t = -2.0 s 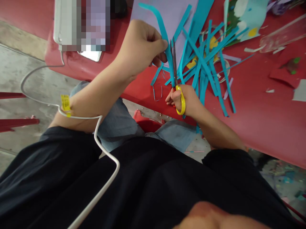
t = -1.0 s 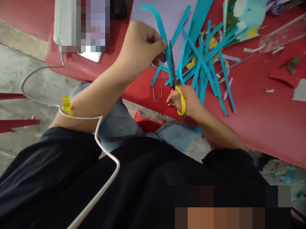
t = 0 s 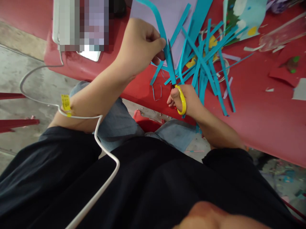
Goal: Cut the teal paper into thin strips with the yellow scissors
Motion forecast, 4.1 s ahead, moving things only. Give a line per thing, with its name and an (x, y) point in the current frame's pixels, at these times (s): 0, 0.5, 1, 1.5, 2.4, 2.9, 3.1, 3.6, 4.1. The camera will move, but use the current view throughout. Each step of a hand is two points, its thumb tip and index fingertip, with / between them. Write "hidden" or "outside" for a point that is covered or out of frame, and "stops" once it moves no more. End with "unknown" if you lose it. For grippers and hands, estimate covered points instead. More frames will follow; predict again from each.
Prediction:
yellow-handled scissors: (175, 82) (175, 82) (197, 65) (213, 59) outside outside outside outside (287, 28)
teal paper strip: (164, 38) (165, 43) (170, 46) (171, 45) (218, 17) (184, 62) (189, 51) (205, 21) (196, 63)
left hand: (159, 46)/(161, 55) (159, 46)/(161, 54) (165, 43)/(164, 50) (179, 26)/(165, 42) outside/(187, 19) outside/(183, 60) outside/(177, 41) unknown
right hand: (168, 90)/(170, 103) (167, 90)/(171, 103) (176, 74)/(176, 87) (177, 78)/(188, 83) (286, 27)/(271, 45) (272, 33)/(264, 43) (277, 28)/(266, 41) (264, 26)/(263, 45) (290, 17)/(236, 45)

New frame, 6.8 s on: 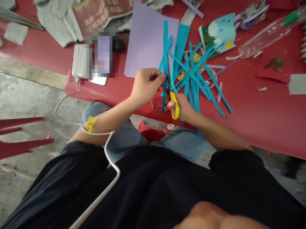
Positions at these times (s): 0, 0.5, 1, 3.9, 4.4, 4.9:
teal paper strip: (165, 67) (166, 67) (166, 70) (162, 63) (162, 61) (164, 67)

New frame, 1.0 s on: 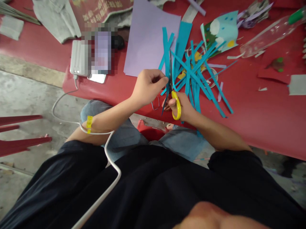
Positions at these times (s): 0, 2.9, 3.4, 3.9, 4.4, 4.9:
teal paper strip: (167, 69) (163, 61) (164, 58) (165, 65) (165, 67) (165, 64)
left hand: (167, 78)/(162, 86) (164, 71)/(159, 82) (166, 71)/(159, 82) (165, 73)/(160, 84) stops

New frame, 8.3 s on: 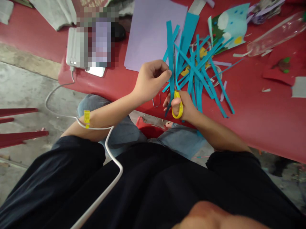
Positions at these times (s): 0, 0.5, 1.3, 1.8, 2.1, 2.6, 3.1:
yellow-handled scissors: (175, 87) (176, 86) (178, 84) (195, 75) (186, 80) (185, 78) (183, 77)
teal paper strip: (171, 65) (172, 67) (172, 70) (170, 69) (164, 80) (153, 61) (145, 53)
left hand: (170, 69)/(164, 78) (172, 71)/(165, 80) (170, 72)/(164, 80) (169, 70)/(164, 77) (167, 52)/(163, 66) (143, 11)/(149, 29) outside/(136, 20)
right hand: (171, 101)/(167, 106) (172, 100)/(167, 105) (171, 96)/(173, 103) (164, 92)/(179, 95) (161, 97)/(174, 97) stops

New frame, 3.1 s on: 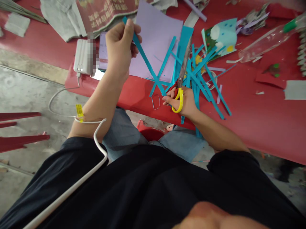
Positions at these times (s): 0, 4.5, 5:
yellow-handled scissors: (180, 81) (171, 93) (171, 93)
teal paper strip: (146, 60) (153, 69) (154, 70)
left hand: (114, 11)/(138, 34) (162, 83)/(166, 52) (163, 84)/(167, 55)
right hand: (161, 98)/(172, 98) (164, 100)/(167, 107) (164, 100)/(167, 107)

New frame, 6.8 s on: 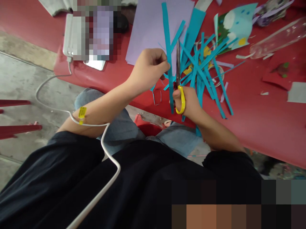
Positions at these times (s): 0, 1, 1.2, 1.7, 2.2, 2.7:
yellow-handled scissors: (179, 81) (205, 63) (208, 61) (209, 60) (249, 49) (257, 49)
teal paper strip: (169, 57) (143, 46) (155, 40) stops
teal paper strip: (171, 49) (171, 49) (171, 49) (179, 47) (258, 47) (253, 64)
left hand: (166, 66)/(163, 70) (138, 37)/(140, 35) (160, 57)/(158, 56) (160, 60)/(161, 61) (182, 73)/(181, 77) (180, 83)/(179, 87)
right hand: (172, 90)/(173, 102) (199, 66)/(189, 85) (201, 65)/(190, 85) (199, 65)/(190, 84) (219, 50)/(206, 67) (224, 47)/(218, 65)

